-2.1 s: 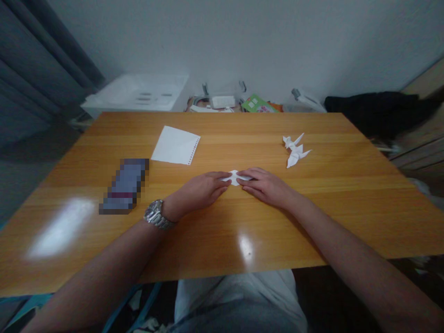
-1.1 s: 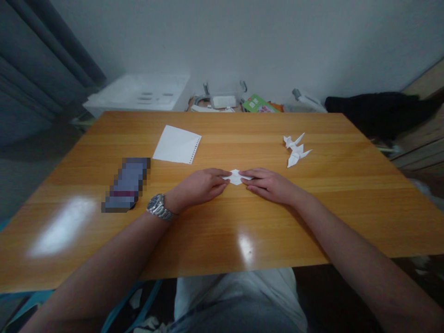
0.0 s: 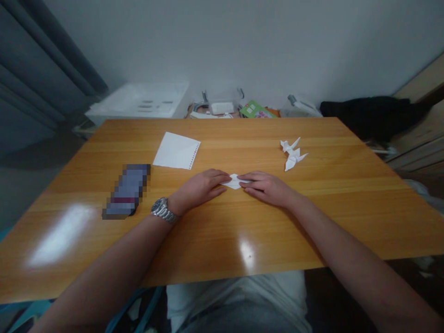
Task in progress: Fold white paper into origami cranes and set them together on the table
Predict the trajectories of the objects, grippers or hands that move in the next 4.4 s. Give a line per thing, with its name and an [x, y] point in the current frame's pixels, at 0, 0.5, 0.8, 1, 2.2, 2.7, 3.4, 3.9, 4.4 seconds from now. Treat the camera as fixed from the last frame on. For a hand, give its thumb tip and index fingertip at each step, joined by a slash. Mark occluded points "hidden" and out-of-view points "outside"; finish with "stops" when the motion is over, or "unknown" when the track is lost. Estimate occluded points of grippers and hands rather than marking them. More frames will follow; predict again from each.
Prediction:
left hand: [226, 189]/[233, 181] [228, 184]/[232, 182] [229, 186]/[232, 182] [229, 185]/[230, 180] [235, 192]/[238, 187] [232, 191]/[237, 185] [236, 191]/[234, 189] [236, 188]/[234, 189] [235, 183]/[235, 184]
right hand: [247, 190]/[238, 189] [245, 187]/[239, 186] [244, 185]/[239, 183] [245, 183]/[239, 182] [246, 179]/[246, 182] [243, 188]/[241, 187] [242, 189]/[241, 190] [243, 186]/[241, 189] [243, 183]/[242, 185]

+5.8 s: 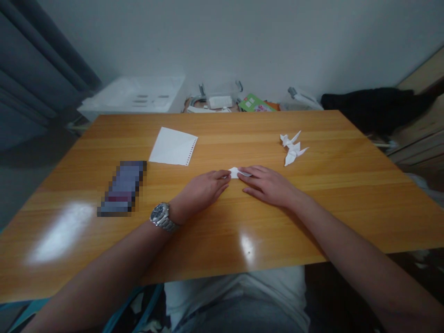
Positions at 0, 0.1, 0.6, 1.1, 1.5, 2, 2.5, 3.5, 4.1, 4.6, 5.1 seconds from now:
partly folded white origami paper: [234, 173] [234, 173] [234, 172] [236, 172] [236, 172] [236, 173] [235, 176] [236, 179] [237, 181] [236, 182] [240, 180]
left hand: [228, 186]/[231, 183] [227, 186]/[231, 182] [228, 186]/[231, 177] [229, 187]/[232, 176] [228, 187]/[232, 179] [229, 188]/[234, 177] [229, 181]/[230, 180] [229, 174]/[230, 173] [230, 175]/[231, 176] [230, 178]/[232, 177] [235, 186]/[240, 178]
right hand: [245, 190]/[236, 177] [246, 190]/[238, 176] [247, 190]/[238, 176] [245, 178]/[240, 176] [245, 178]/[240, 176] [247, 180]/[239, 180] [246, 179]/[240, 178] [245, 176]/[244, 173] [244, 178]/[243, 177] [243, 179]/[242, 178] [245, 176]/[245, 175]

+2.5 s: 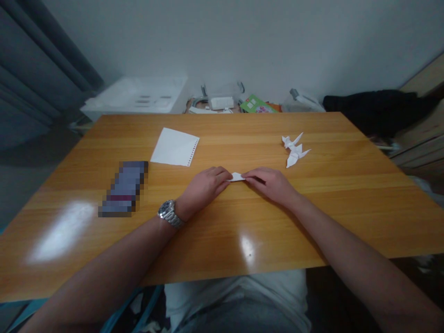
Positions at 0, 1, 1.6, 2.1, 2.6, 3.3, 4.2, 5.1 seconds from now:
partly folded white origami paper: [237, 177] [238, 180] [238, 183] [238, 183] [242, 181] [239, 184] [246, 178] [240, 179]
left hand: [230, 182]/[232, 181] [231, 175]/[232, 175] [231, 176]/[232, 177] [232, 179]/[233, 179] [236, 187]/[241, 180] [236, 183]/[236, 184] [239, 197]/[244, 183] [232, 189]/[238, 176]

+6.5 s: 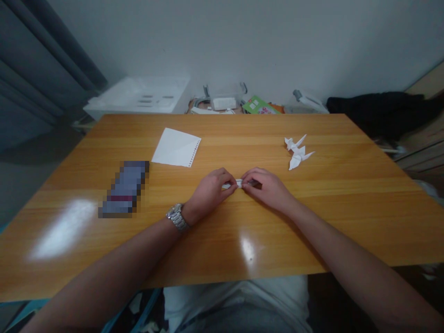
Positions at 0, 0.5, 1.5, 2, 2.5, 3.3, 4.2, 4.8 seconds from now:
right hand: [244, 185]/[243, 187] [243, 183]/[243, 185] [245, 180]/[243, 182] [247, 189]/[239, 181] [253, 187]/[243, 182] [251, 186]/[243, 182] [247, 183]/[245, 184] [246, 182]/[244, 184]

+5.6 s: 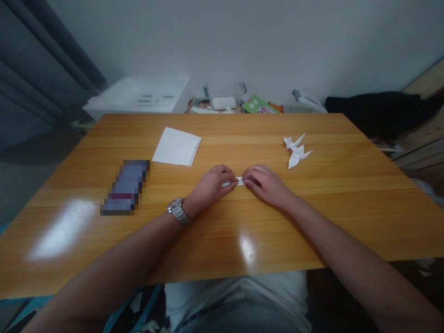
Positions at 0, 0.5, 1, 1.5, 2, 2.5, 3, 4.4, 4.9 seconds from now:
left hand: [236, 184]/[237, 183] [237, 183]/[237, 184] [238, 182]/[239, 182] [237, 182]/[237, 182] [238, 182]/[238, 183] [232, 175]/[232, 174] [238, 181]/[237, 179] stops

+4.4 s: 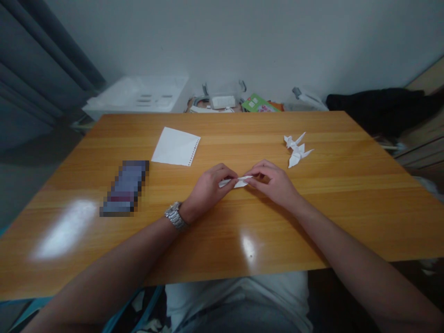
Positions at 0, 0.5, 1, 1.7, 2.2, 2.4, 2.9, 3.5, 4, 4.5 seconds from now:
partly folded white origami paper: [241, 182] [240, 183] [241, 185] [240, 187] [240, 185] [239, 185] [240, 186] [239, 187] [228, 182] [235, 175]
left hand: [236, 180]/[238, 182] [238, 182]/[238, 181] [240, 182]/[238, 183] [239, 185]/[239, 185] [238, 183]/[236, 183] [241, 185]/[239, 184] [239, 185]/[238, 184] [241, 186]/[238, 186] [235, 173]/[230, 173] [231, 169]/[221, 171]
right hand: [246, 181]/[245, 178] [247, 181]/[244, 180] [250, 176]/[248, 180] [245, 185]/[247, 186] [244, 183]/[242, 176] [241, 185]/[241, 183] [244, 183]/[245, 186] [243, 185]/[241, 189] [252, 172]/[250, 176] [237, 192]/[242, 180]

